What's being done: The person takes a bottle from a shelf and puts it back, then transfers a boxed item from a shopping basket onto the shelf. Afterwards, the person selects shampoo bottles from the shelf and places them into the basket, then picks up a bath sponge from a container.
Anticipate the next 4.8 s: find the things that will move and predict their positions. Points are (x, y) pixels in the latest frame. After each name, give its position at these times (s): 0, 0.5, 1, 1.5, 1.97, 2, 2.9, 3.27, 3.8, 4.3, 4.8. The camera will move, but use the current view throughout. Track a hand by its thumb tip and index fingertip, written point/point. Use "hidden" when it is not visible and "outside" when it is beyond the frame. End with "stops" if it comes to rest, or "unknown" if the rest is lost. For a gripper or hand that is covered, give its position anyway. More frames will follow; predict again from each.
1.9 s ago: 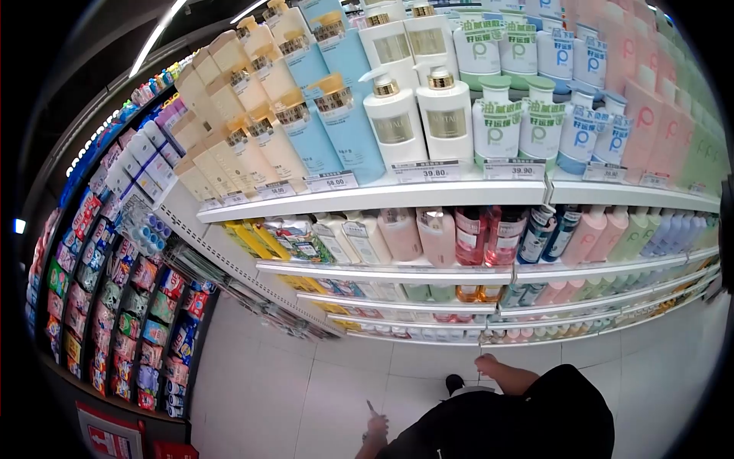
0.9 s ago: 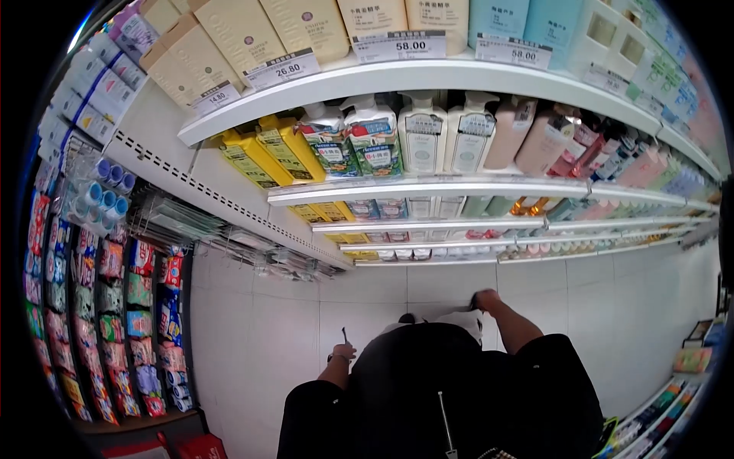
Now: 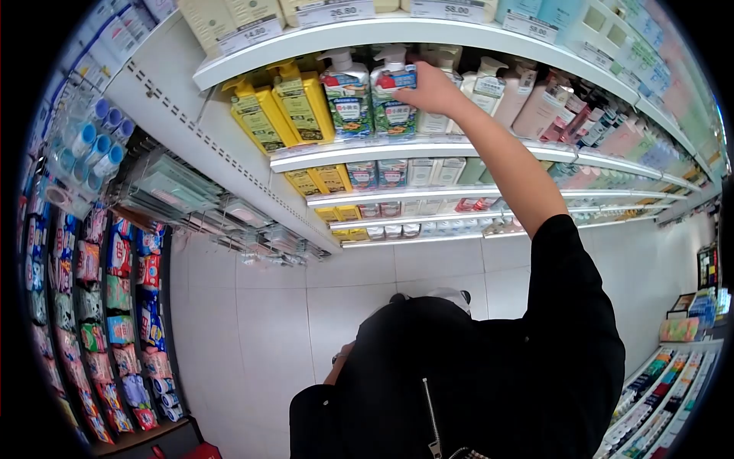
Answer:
green and blue illustrated pump bottle: (393, 99) (393, 106) (423, 144) (443, 214) (441, 223) (441, 224) (436, 238) (433, 236) (435, 240) stops
left hand: (358, 350)/(358, 352) (355, 352)/(356, 352) (348, 254)/(355, 254) (403, 243)/(431, 238) (407, 242)/(453, 247) (407, 243)/(452, 248) (399, 263)/(445, 258) (397, 263)/(447, 259) (398, 262)/(452, 264) (405, 263)/(449, 263) (402, 265)/(446, 266)
right hand: (399, 94)/(411, 74) (394, 122)/(400, 82) (427, 154)/(440, 108) (452, 188)/(450, 180) (454, 194)/(446, 189) (455, 195)/(447, 190) (444, 234)/(441, 205) (439, 236)/(441, 206) (440, 220)/(449, 195) (447, 201)/(455, 189) (445, 200)/(450, 191)

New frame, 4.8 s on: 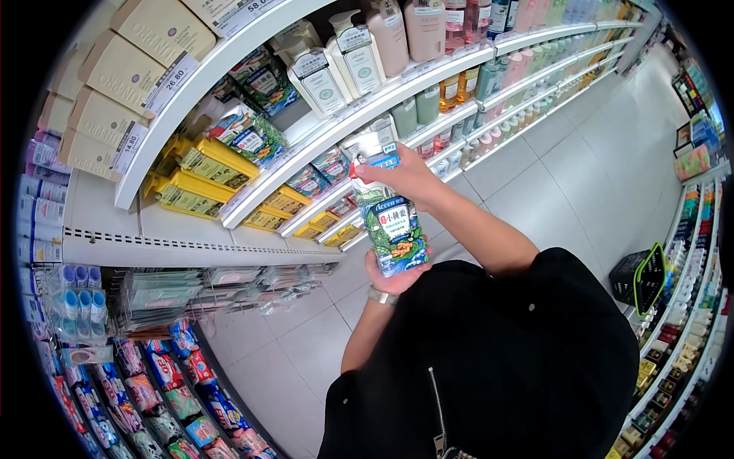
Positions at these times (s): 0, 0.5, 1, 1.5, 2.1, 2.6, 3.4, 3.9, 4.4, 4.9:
green and blue illustrated pump bottle: (389, 211) (386, 204) (388, 215) (389, 217) (391, 219) (392, 219) (393, 214) (389, 215) (394, 188) (389, 170)
left hand: (367, 250)/(413, 226) (320, 213)/(349, 198) (330, 180)/(361, 167) (330, 185)/(358, 170) (338, 192)/(356, 173) (340, 184)/(360, 172) (339, 182)/(361, 171) (330, 182)/(359, 172) (385, 220)/(384, 211) (385, 231)/(385, 213)
right hand: (360, 172)/(368, 158) (382, 193)/(378, 183) (383, 212)/(378, 193) (382, 213)/(378, 194) (385, 214)/(381, 196) (386, 214)/(382, 195) (390, 212)/(387, 192) (386, 212)/(383, 196) (389, 176)/(387, 168) (386, 158)/(381, 147)

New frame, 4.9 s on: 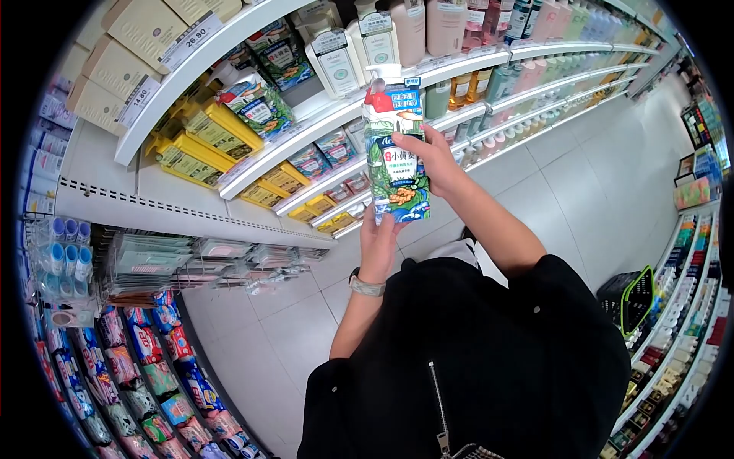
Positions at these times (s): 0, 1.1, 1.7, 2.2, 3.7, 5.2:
green and blue illustrated pump bottle: (397, 151) (402, 166) (395, 161) (392, 166) (406, 183) (334, 109)
left hand: (385, 213)/(387, 195) (390, 216)/(407, 202) (393, 198)/(390, 192) (356, 203)/(378, 190) (372, 210)/(402, 199) (296, 134)/(314, 109)
right hand: (396, 137)/(391, 128) (431, 110)/(381, 124) (411, 117)/(387, 129) (394, 165)/(391, 138) (434, 138)/(382, 141) (326, 131)/(308, 92)

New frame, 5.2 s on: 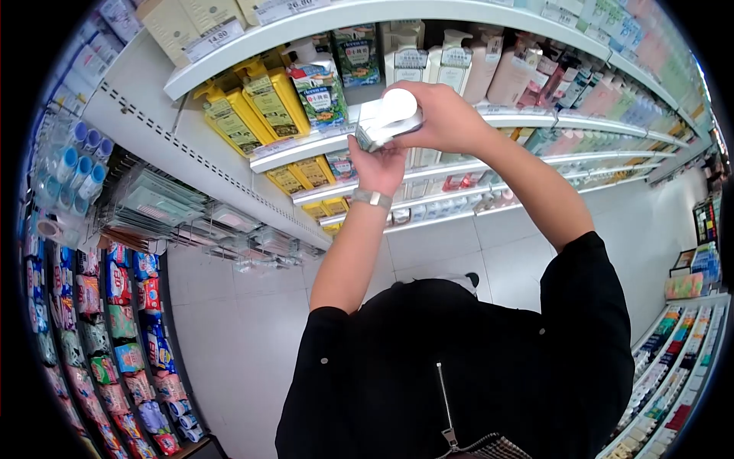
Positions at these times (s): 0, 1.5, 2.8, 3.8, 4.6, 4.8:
green and blue illustrated pump bottle: (384, 120) (365, 86) (333, 90) hidden hidden hidden
left hand: (353, 133)/(377, 116) (368, 180)/(375, 173) (380, 287)/(381, 289) (490, 330)/(485, 328) (563, 357)/(557, 358) (573, 360)/(567, 359)
right hand: (397, 143)/(392, 101) (363, 73)/(380, 57) (498, 360)/(504, 352) (494, 431)/(494, 430) (511, 439)/(507, 440) (518, 438)/(515, 439)

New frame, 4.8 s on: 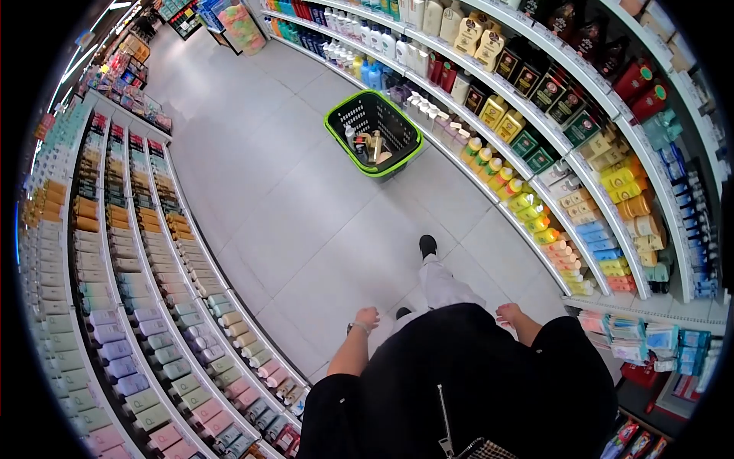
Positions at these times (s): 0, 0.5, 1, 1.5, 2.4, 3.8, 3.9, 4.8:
left hand: (374, 308)/(376, 310) (360, 289)/(360, 290) (354, 287)/(350, 290) (310, 235)/(313, 237) (280, 198)/(280, 199) (291, 92)/(292, 97) (293, 97)/(294, 102) (324, 106)/(323, 110)
right hand: (495, 314)/(496, 311) (480, 225)/(479, 224) (454, 201)/(453, 203) (428, 189)/(430, 193) (359, 113)/(362, 115) (340, 141)/(340, 139) (336, 147)/(336, 145) (312, 255)/(308, 258)

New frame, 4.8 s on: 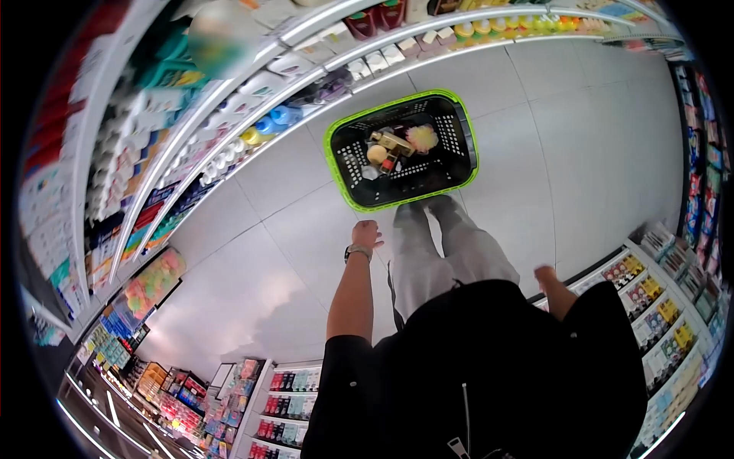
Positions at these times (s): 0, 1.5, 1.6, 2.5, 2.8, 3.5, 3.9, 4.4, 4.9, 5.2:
black and gold shampoo box: (392, 160) (398, 166) (410, 169) (543, 204) (566, 213) (566, 266) (560, 256) (523, 288) (534, 300) (604, 288)
left hand: (374, 222)/(375, 222) (388, 178)/(383, 184) (395, 188)/(388, 192) (521, 214)/(515, 196) (555, 216)/(548, 188) (566, 298)/(569, 230) (570, 214)/(569, 193) (519, 264)/(517, 248) (532, 291)/(530, 264) (608, 281)/(606, 259)
right hand: (533, 275)/(532, 279) (518, 274)/(517, 277) (518, 227)/(515, 228) (552, 160)/(521, 163) (571, 171)/(546, 166) (526, 224)/(509, 265) (558, 243)/(522, 246) (527, 275)/(496, 285) (532, 282)/(507, 297) (594, 275)/(580, 284)

